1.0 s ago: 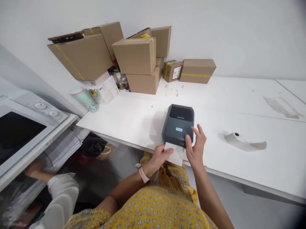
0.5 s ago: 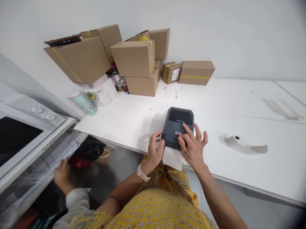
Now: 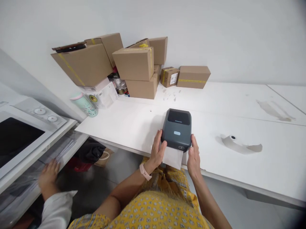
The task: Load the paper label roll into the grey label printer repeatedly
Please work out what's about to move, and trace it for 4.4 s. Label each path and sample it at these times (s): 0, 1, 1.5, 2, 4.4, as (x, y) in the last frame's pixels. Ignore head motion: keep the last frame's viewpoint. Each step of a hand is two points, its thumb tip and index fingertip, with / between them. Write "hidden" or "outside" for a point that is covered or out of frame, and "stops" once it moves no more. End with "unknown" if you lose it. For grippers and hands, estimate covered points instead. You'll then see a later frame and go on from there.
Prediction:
grey label printer: (177, 129) (178, 120) (179, 117) stops
large white label roll: hidden (176, 125) (175, 124) (186, 120) (203, 123)
left hand: (165, 141)/(162, 130) (166, 128)/(165, 119) (165, 126)/(165, 124) stops
right hand: (191, 148)/(194, 136) (194, 86)/(202, 76) (172, 130)/(170, 118) (187, 129)/(180, 115) unknown

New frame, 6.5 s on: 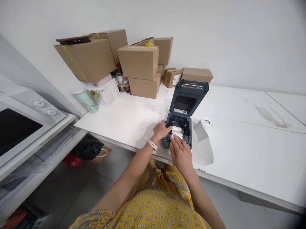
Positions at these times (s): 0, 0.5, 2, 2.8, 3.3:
grey label printer: (181, 117) (181, 117) (179, 129) (182, 127) (180, 130)
left hand: (171, 127)/(167, 124) (172, 130)/(167, 124) (173, 145)/(160, 129) (193, 125)/(191, 115) (177, 149)/(174, 158)
right hand: (172, 145)/(170, 138) (171, 148)/(169, 141) (186, 150)/(182, 140) (190, 149)/(182, 140) (193, 148)/(185, 140)

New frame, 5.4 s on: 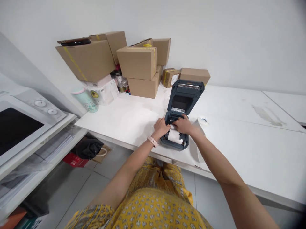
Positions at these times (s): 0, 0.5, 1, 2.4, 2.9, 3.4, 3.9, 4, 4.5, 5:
large white label roll: (203, 123) (203, 123) (203, 123) hidden (175, 123) stops
small white label roll: (174, 128) (213, 121) (218, 137) hidden (217, 135) stops
right hand: (175, 127)/(174, 127) (209, 127)/(208, 119) (213, 138)/(218, 133) unknown

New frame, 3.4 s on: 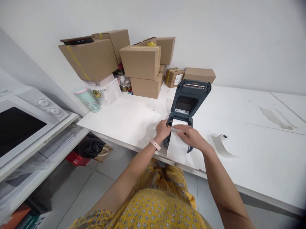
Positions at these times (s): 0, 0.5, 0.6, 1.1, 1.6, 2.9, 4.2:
grey label printer: (182, 116) (182, 117) (182, 117) (183, 117) (182, 117) (181, 129) (182, 129)
left hand: (168, 126)/(170, 122) (168, 127)/(169, 121) (168, 126)/(170, 121) (168, 127)/(170, 121) (175, 132)/(172, 126) (171, 136)/(163, 126) (176, 154)/(174, 159)
right hand: (177, 131)/(173, 127) (174, 145)/(171, 136) (173, 146)/(171, 137) (172, 146)/(169, 136) (172, 147)/(170, 139) (185, 150)/(183, 138) (190, 146)/(184, 136)

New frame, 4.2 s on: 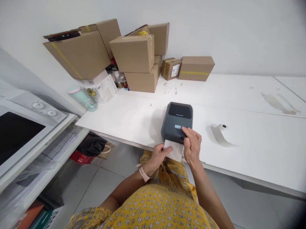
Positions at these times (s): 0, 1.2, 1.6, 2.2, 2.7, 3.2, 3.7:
grey label printer: (178, 122) (178, 123) (178, 119) (179, 112) stops
large white label roll: (177, 119) (177, 119) (177, 119) (177, 119) (175, 118) (188, 116) (201, 114)
left hand: (173, 147)/(172, 152) (166, 132)/(163, 123) (162, 113)/(161, 104) (166, 121)/(166, 116) (166, 121)/(166, 119) stops
right hand: (186, 138)/(181, 129) (192, 139)/(193, 125) (197, 112)/(206, 94) (189, 92)/(195, 80) (173, 123)/(171, 111) unknown

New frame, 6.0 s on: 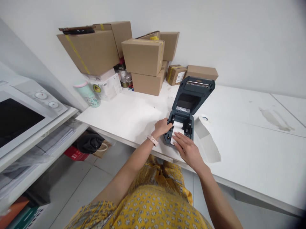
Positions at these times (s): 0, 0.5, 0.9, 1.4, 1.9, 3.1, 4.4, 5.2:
grey label printer: (183, 116) (183, 115) (183, 115) (183, 115) (183, 116) (184, 126) (183, 126) (181, 126)
right hand: (175, 143)/(171, 136) (176, 145)/(171, 138) (175, 149)/(173, 141) (178, 148)/(174, 143) (218, 75)/(213, 74) (199, 127)/(194, 117) (196, 147)/(186, 137) (187, 134)/(182, 132)

